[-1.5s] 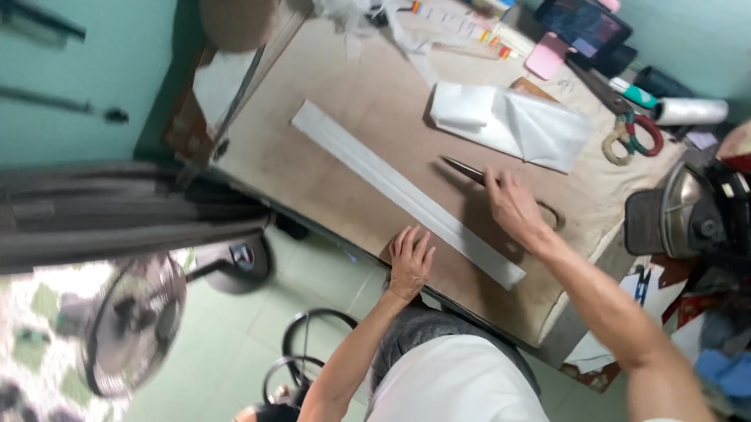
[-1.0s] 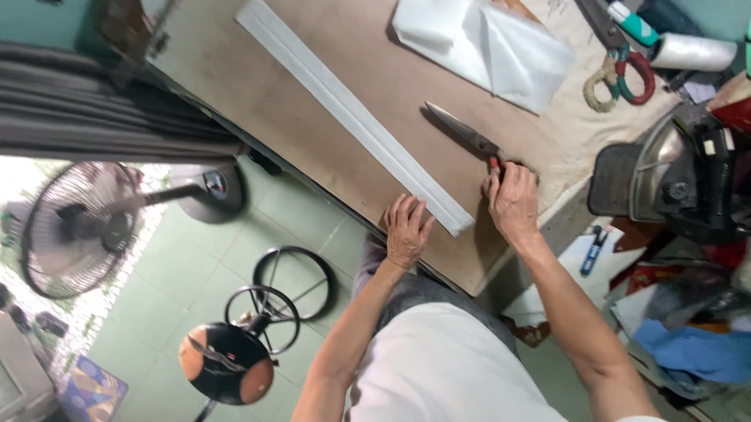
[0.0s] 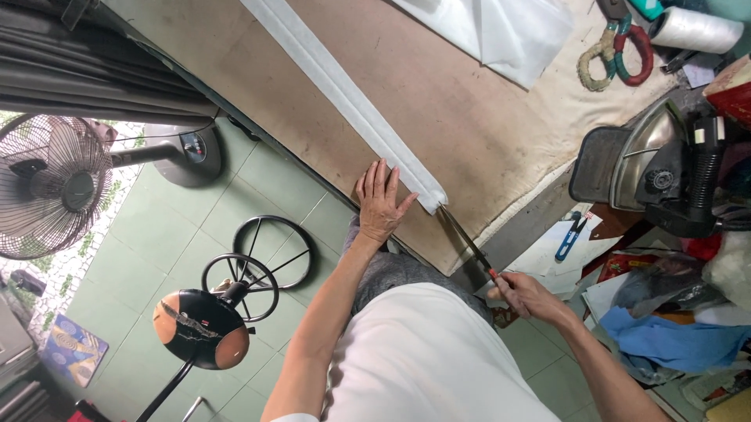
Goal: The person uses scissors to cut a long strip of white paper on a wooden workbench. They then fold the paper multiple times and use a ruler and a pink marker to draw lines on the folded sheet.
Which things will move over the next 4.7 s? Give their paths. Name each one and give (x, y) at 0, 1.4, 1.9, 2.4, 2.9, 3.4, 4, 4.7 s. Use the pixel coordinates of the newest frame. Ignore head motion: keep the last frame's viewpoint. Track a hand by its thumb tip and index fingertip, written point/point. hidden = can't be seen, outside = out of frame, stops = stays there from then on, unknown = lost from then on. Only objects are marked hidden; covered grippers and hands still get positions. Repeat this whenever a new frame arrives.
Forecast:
large shears with red-wrapped handles: (481, 258) (472, 244) (472, 242) (462, 233) (459, 227) (455, 219) (453, 218) (446, 210)
right hand: (495, 278)/(498, 298) (486, 268)/(484, 282) (485, 267)/(481, 281) (473, 254)/(472, 272) (471, 250)/(469, 264) (459, 246)/(463, 259) (463, 242)/(467, 256) (456, 235)/(456, 248)

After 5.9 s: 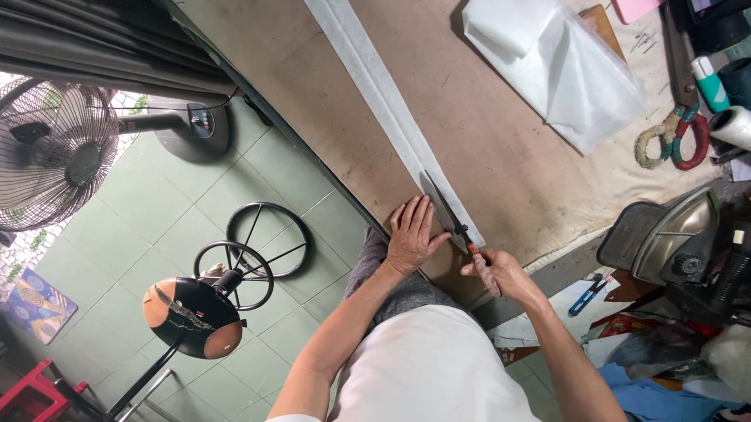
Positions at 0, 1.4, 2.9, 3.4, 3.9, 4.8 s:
large shears with red-wrapped handles: (464, 231) (447, 208) (437, 191) (430, 173) (430, 172) (419, 158)
long white strip: (393, 117) (386, 102) (385, 99) (384, 100) (382, 98) (381, 93)
left hand: (452, 236)/(434, 206) (448, 233)/(433, 205) (377, 118)/(371, 99) (375, 115)/(368, 97) stops
right hand: (469, 257)/(465, 268) (448, 240)/(451, 251) (439, 218)/(435, 228) (434, 203)/(433, 217) (430, 203)/(435, 222) (419, 194)/(425, 207)

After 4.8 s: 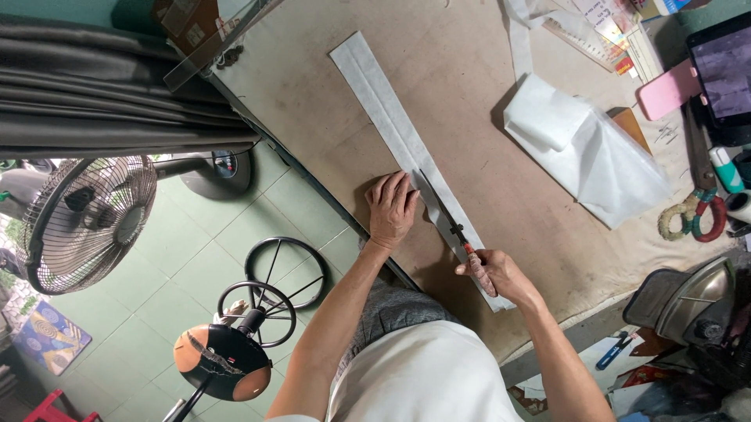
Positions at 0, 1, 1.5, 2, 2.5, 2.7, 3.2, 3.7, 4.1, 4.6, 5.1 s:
large shears with red-wrapped handles: (459, 232) (451, 220) (446, 212) (440, 202) (436, 195) (434, 193) (429, 186) (421, 173) (419, 172) (415, 165) (409, 153)
right hand: (460, 267)/(465, 278) (450, 255)/(457, 266) (443, 244)/(450, 256) (440, 235)/(445, 247) (429, 229)/(438, 239) (431, 225)/(437, 235) (421, 214)/(430, 225) (419, 205)/(424, 214) (419, 201)/(424, 214) (418, 198)/(422, 203) (409, 188)/(412, 195)

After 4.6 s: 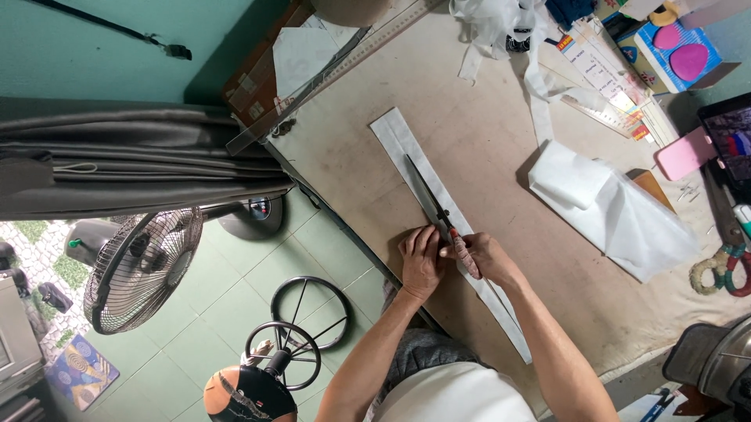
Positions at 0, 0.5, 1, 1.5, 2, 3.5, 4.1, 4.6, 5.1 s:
large shears with red-wrapped handles: (445, 218) (438, 208) (435, 204) (433, 199) (428, 193) (420, 180) (594, 319) (620, 337) (613, 327)
long white strip: (455, 225) (454, 222) (454, 220) (452, 217) (453, 234) (452, 244) (472, 265) (448, 235) (432, 212)
left hand: (446, 248)/(439, 232) (444, 248)/(440, 234) (445, 245)/(441, 235) (447, 245)/(440, 239) (447, 244)/(440, 237) (447, 244)/(439, 231) (443, 243)/(440, 230) (393, 157)/(389, 149) (382, 133)/(378, 126)
right hand: (449, 250)/(452, 254) (440, 240)/(443, 246) (438, 233)/(443, 241) (432, 225)/(436, 237) (429, 216)/(433, 229) (417, 193)/(423, 211) (579, 321)/(585, 337) (581, 349)/(582, 349) (453, 267)/(460, 275)

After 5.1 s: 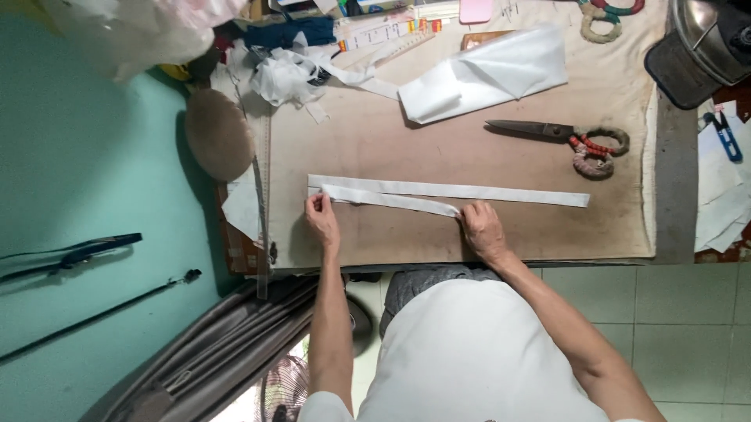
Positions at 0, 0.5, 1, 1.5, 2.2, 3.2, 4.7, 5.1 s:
large shears with red-wrapped handles: (566, 135) (566, 135) (566, 135) (566, 135) (566, 135) (632, 146) (620, 140) (620, 140)
long white strip: (390, 200) (448, 214) (447, 186) (436, 123) (377, 15) stops
long white strip: (448, 190) (448, 190) (446, 185) (435, 125) (377, 15) stops
folded white sheet: (485, 76) (485, 76) (485, 76) (485, 76) (489, 77) (445, 157) (432, 158) (433, 166)
left hand: (325, 194)/(321, 193) (321, 194)/(316, 194) (313, 174)/(298, 166) (270, 122)/(273, 125) (306, 104)/(301, 105) (387, 197)/(366, 186) (362, 199)/(361, 198) (401, 247)/(408, 240)
right hand: (457, 216)/(466, 215) (580, 230)/(585, 222) (568, 194)/(576, 184) (577, 124)/(580, 136) (543, 74)/(541, 61) (587, 130)/(603, 114) (499, 144)/(512, 131) (427, 200)/(428, 210)

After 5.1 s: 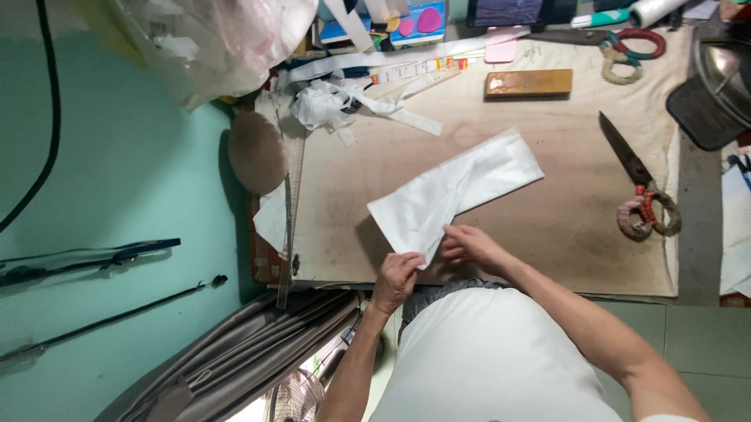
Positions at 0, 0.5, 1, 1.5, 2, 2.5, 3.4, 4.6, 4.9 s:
folded white sheet: (452, 193) (475, 199) (490, 190) (455, 247) (464, 247) (465, 198) stops
left hand: (417, 269)/(424, 262) (455, 257)/(458, 248) (467, 248)/(478, 235) (426, 257)/(456, 254) (383, 202)/(387, 200) (385, 175)/(384, 172) (383, 234)/(380, 228) (529, 245)/(525, 244) (529, 243)/(526, 240)
right hand: (445, 225)/(446, 234) (458, 220)/(459, 214) (500, 212)/(504, 198) (485, 242)/(477, 233) (553, 238)/(546, 239) (541, 150)/(544, 146) (549, 225)/(553, 221) (543, 241)/(549, 238) (548, 231)/(543, 243)

